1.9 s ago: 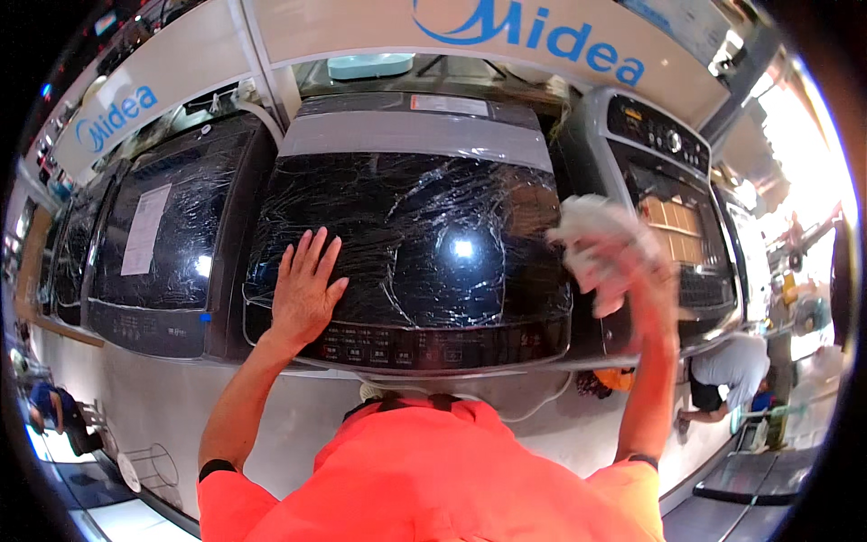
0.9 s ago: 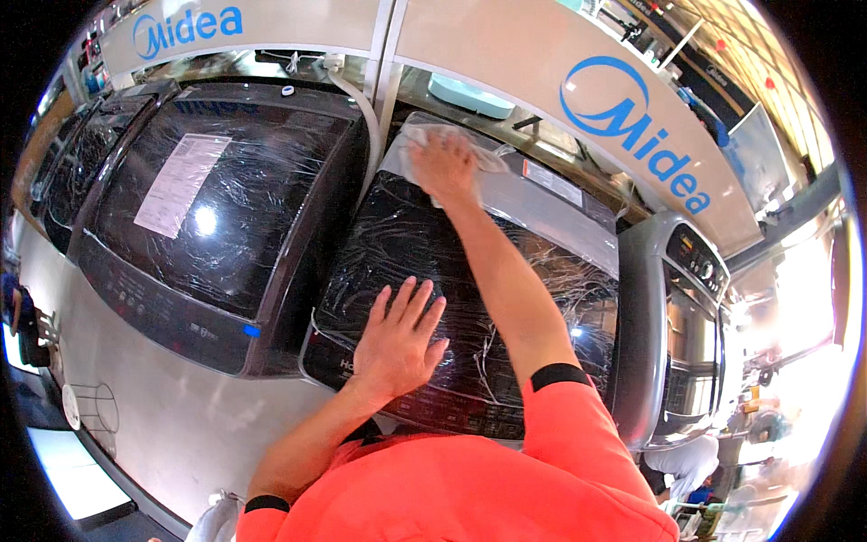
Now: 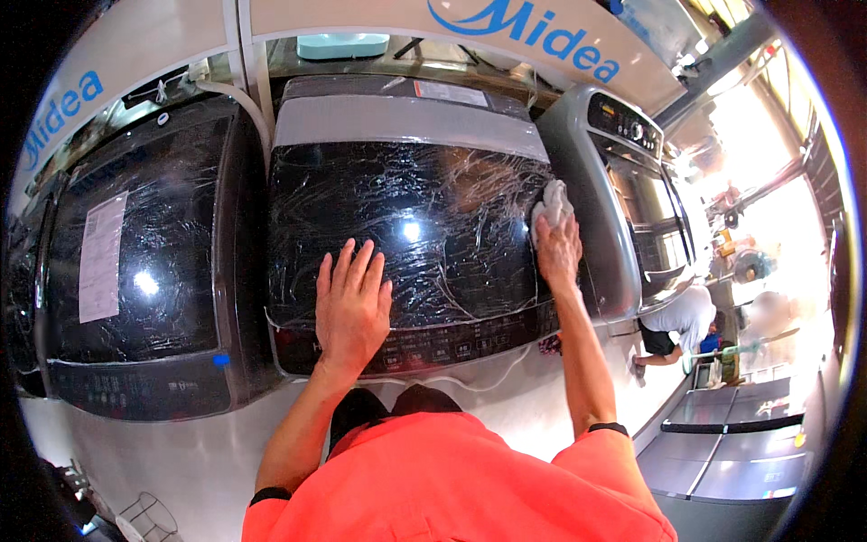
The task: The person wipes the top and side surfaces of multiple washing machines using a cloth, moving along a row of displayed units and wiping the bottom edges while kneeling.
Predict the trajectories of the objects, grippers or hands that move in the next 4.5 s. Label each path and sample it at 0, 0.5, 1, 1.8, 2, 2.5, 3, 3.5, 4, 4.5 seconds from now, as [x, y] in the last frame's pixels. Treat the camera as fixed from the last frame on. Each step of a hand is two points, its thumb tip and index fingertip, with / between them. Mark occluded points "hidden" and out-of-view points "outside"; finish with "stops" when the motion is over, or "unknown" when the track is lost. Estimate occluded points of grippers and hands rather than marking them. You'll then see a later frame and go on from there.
light gray cleaning cloth: [553, 210] [394, 264] [520, 253] [527, 242] [532, 259] [530, 261] [529, 286] [472, 415] [428, 424] [387, 398]
left hand: [384, 284]/[378, 256] [338, 319]/[346, 289] [363, 514]/[361, 508] [329, 490]/[330, 484] [335, 502]/[338, 500] [326, 475]/[329, 470] [405, 504]/[389, 491] outside [341, 495]/[344, 495] [349, 415]/[349, 412]
right hand: [532, 229]/[549, 210] [374, 325]/[379, 280] [510, 278]/[517, 242] [531, 259]/[525, 241] [529, 265]/[530, 244] [531, 267]/[533, 248] [547, 261]/[548, 244] [490, 404]/[473, 395] [438, 415]/[426, 411] [401, 392]/[390, 388]

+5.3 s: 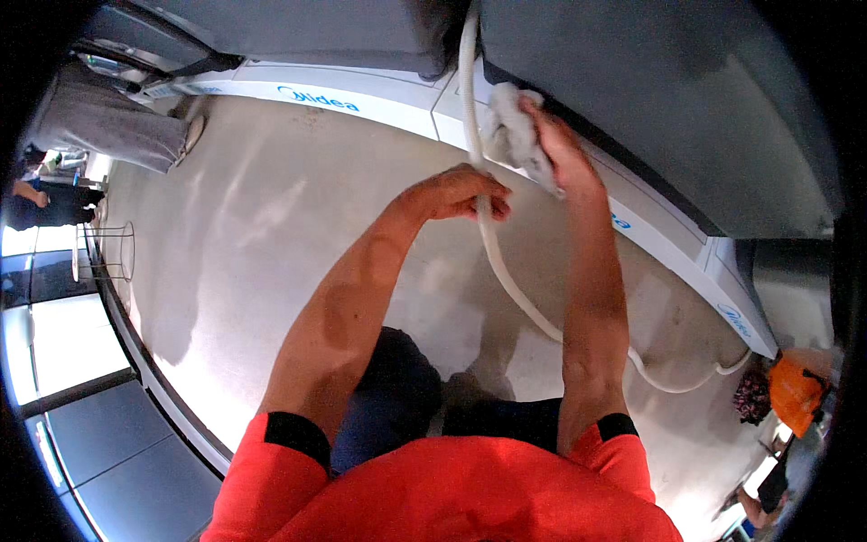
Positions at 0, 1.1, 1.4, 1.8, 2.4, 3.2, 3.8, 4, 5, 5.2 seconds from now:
light gray cleaning cloth: [519, 133] [453, 154] [480, 192] [546, 372] [566, 331] [600, 232] [584, 217] [576, 220] [687, 281] [650, 241]
white drain hose: [545, 325] [560, 359] [560, 411] [543, 395] [514, 348] [577, 224] [578, 216] [575, 217] [581, 301] [574, 299]
left hand: [499, 207]/[508, 199] [443, 101]/[452, 109] [453, 90]/[471, 106] [465, 86]/[480, 100] [444, 99]/[467, 98] [556, 164]/[552, 158] [567, 185]/[564, 181] [559, 193]/[559, 188] [480, 170]/[476, 174] [473, 169]/[465, 173]
right hand: [524, 96]/[508, 107] [432, 144]/[446, 118] [460, 234]/[472, 204] [543, 388]/[551, 358] [569, 361]/[571, 332] [603, 263]/[610, 227] [585, 242]/[597, 208] [577, 240]/[586, 214] [716, 282]/[711, 274] [669, 220]/[667, 218]

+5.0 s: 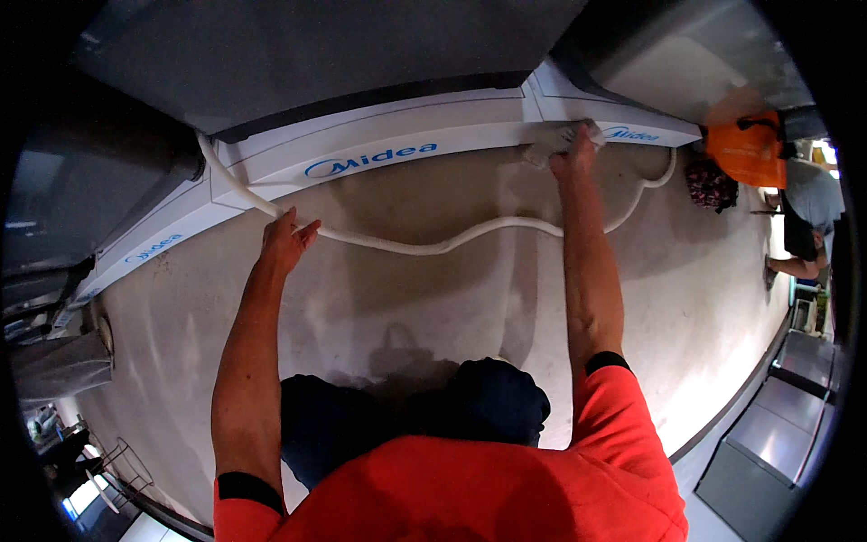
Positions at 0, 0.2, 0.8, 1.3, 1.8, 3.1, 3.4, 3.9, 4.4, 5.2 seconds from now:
light gray cleaning cloth: [553, 142] [486, 138] [522, 134] [476, 115] [408, 123] [277, 176] [428, 156] [570, 139] [531, 81] [555, 136]
left hand: [293, 208]/[297, 212] [289, 211]/[289, 218] [262, 193]/[235, 197] [310, 196]/[283, 160] [306, 208]/[283, 164] [378, 186]/[357, 128] [352, 195]/[328, 146] [362, 173]/[338, 141] [389, 153]/[344, 133] [377, 148]/[335, 131]
right hand: [580, 121]/[573, 118] [487, 107]/[489, 106] [544, 109]/[538, 111] [417, 136]/[429, 117] [416, 128]/[416, 107] [292, 179]/[276, 158] [418, 133]/[416, 115] [596, 143]/[571, 121] [512, 92]/[517, 72] [567, 153]/[568, 137]

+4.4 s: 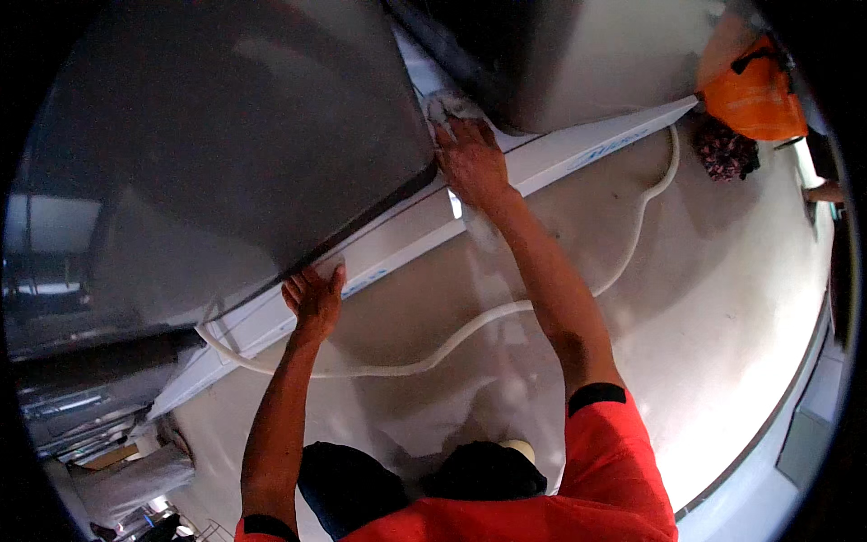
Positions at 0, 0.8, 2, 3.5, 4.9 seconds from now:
light gray cleaning cloth: [458, 129] [500, 195] [512, 208] [363, 275] hidden
right hand: [441, 153]/[438, 125] [520, 211]/[518, 187] [541, 194]/[566, 175] [394, 236]/[366, 233] unknown

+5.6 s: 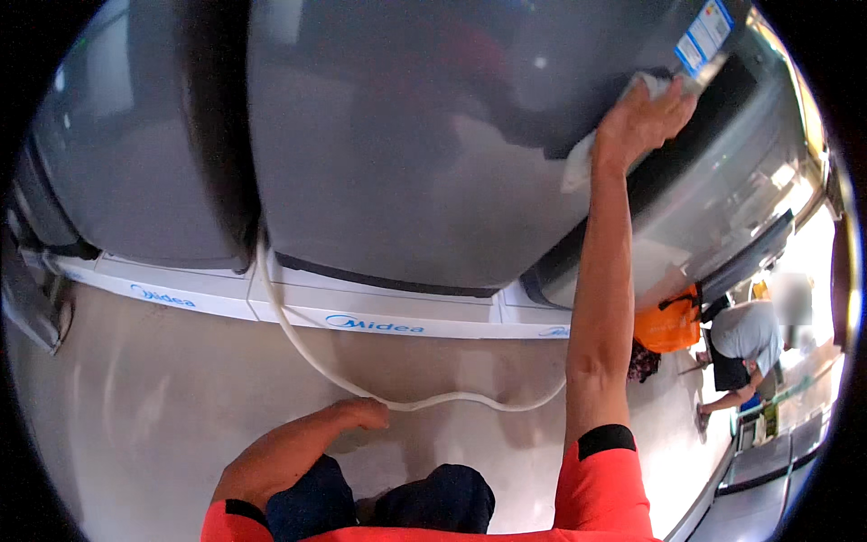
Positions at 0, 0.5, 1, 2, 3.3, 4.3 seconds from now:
light gray cleaning cloth: [610, 125] [339, 159] [346, 225] [363, 323] [202, 286] [259, 294]
left hand: [384, 427]/[373, 420] [408, 435]/[409, 429] [399, 443]/[404, 443] [320, 313]/[357, 319] [221, 286]/[196, 271] [279, 295]/[245, 291]
right hand: [632, 86]/[674, 87] [342, 191]/[308, 183] unknown

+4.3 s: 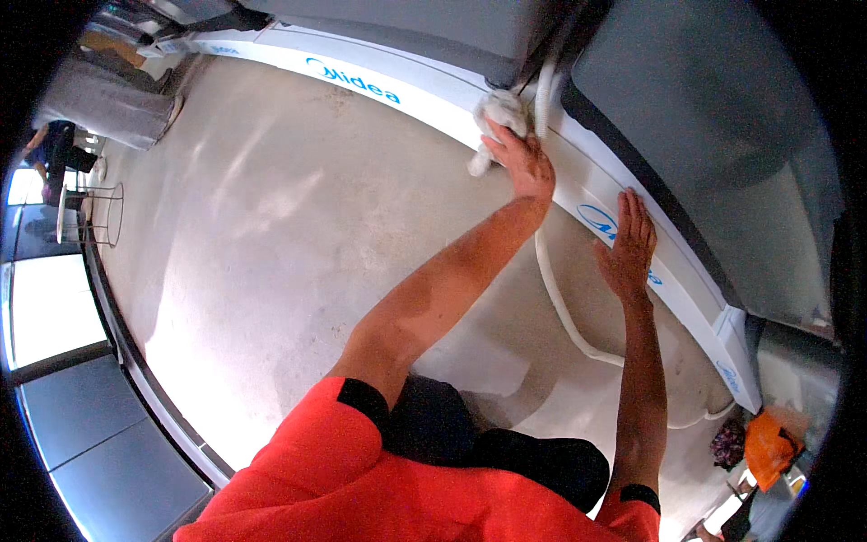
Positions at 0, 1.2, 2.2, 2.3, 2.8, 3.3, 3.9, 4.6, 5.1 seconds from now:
light gray cleaning cloth: [499, 125] [344, 72] [555, 212] [545, 224] [610, 277] [668, 288] [543, 150] [686, 289] [741, 399]
left hand: [525, 139]/[480, 112] [348, 60]/[351, 68] [537, 192]/[546, 198] [524, 202]/[529, 203] [597, 324]/[578, 288] [611, 442]/[608, 426] [579, 451]/[580, 436] [592, 367]/[588, 356] [628, 238]/[629, 202]
right hand: [604, 241]/[626, 193] [602, 240]/[637, 203] [587, 238]/[624, 194] [588, 239]/[622, 195] [636, 305]/[619, 259] [663, 305]/[662, 290] [542, 184]/[521, 170] [679, 300]/[691, 291] [734, 404]/[744, 394]

